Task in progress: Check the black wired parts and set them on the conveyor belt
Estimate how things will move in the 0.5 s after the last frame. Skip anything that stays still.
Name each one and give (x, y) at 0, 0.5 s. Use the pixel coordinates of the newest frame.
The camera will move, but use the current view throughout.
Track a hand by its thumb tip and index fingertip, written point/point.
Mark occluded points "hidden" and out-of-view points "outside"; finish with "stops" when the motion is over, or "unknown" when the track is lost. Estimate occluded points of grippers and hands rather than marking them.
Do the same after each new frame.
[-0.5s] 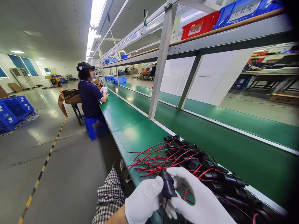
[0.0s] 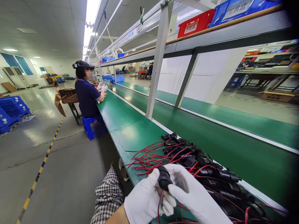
black plastic part with red wire: (164, 178) (169, 189)
left hand: (155, 168)/(173, 190) (176, 201)/(173, 177)
right hand: (169, 185)/(164, 171) (180, 199)/(169, 170)

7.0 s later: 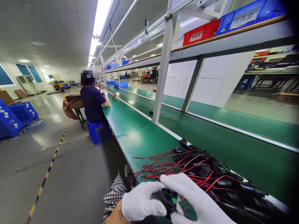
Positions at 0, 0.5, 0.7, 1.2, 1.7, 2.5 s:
black plastic part with red wire: (168, 199) (173, 189) (176, 187) (173, 192) (172, 194) (169, 181)
left hand: (165, 211)/(181, 195) (155, 173)/(183, 208) (158, 174)/(186, 207) (186, 213)/(184, 195) (182, 209)/(177, 187) (159, 175)/(168, 204)
right hand: (181, 212)/(160, 182) (171, 174)/(180, 201) (175, 174)/(183, 200) (176, 198)/(165, 177) (186, 207)/(168, 185) (173, 182)/(160, 173)

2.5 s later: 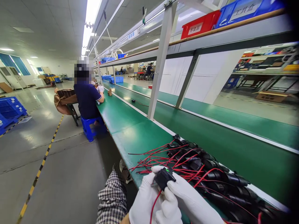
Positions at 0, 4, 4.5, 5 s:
black plastic part with red wire: (164, 178) (159, 111) stops

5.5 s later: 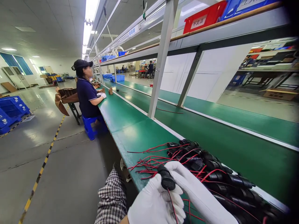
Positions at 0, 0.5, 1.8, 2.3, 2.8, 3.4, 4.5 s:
black plastic part with red wire: (166, 179) (169, 193) (165, 177) (231, 106) (205, 111) (182, 115) (182, 115)
black plastic part with red wire: hidden hidden (174, 145) (174, 145) (174, 145) (170, 145) (164, 182)
left hand: (160, 172)/(177, 191) (171, 203)/(173, 191) (158, 171)/(173, 200) (153, 173)/(155, 171) (153, 173)/(156, 172) (153, 173)/(156, 174) (167, 187)/(161, 180)
right hand: (166, 170)/(164, 172) (186, 206)/(165, 175) (164, 174)/(154, 170) (232, 114)/(237, 117) (193, 136)/(195, 134) (168, 141)/(171, 139) (165, 189)/(161, 174)

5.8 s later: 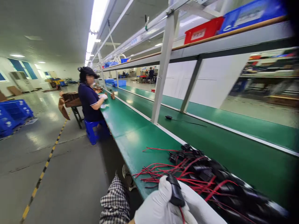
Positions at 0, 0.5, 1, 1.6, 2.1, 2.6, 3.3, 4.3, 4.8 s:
black plastic part with red wire: (175, 190) (165, 188) (153, 186) (177, 203) (175, 208) (172, 191) hidden (230, 122) (213, 126)

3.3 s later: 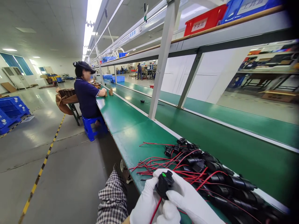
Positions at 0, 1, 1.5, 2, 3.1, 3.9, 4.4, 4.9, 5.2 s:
black plastic part with red wire: hidden (223, 115) (206, 118) (182, 123) stops
black plastic part with red wire: (170, 151) (170, 151) (170, 151) (167, 150) (170, 177) (176, 199) (170, 176) (171, 176) (173, 187)
left hand: (156, 174)/(167, 214) (157, 172)/(157, 176) unknown
right hand: (162, 189)/(154, 175) (224, 121)/(229, 121) (181, 138)/(185, 137) (166, 151)/(166, 147) (179, 186)/(171, 165) (182, 194)/(183, 199) (175, 178)/(168, 171) (172, 183)/(169, 169) (187, 201)/(176, 169)

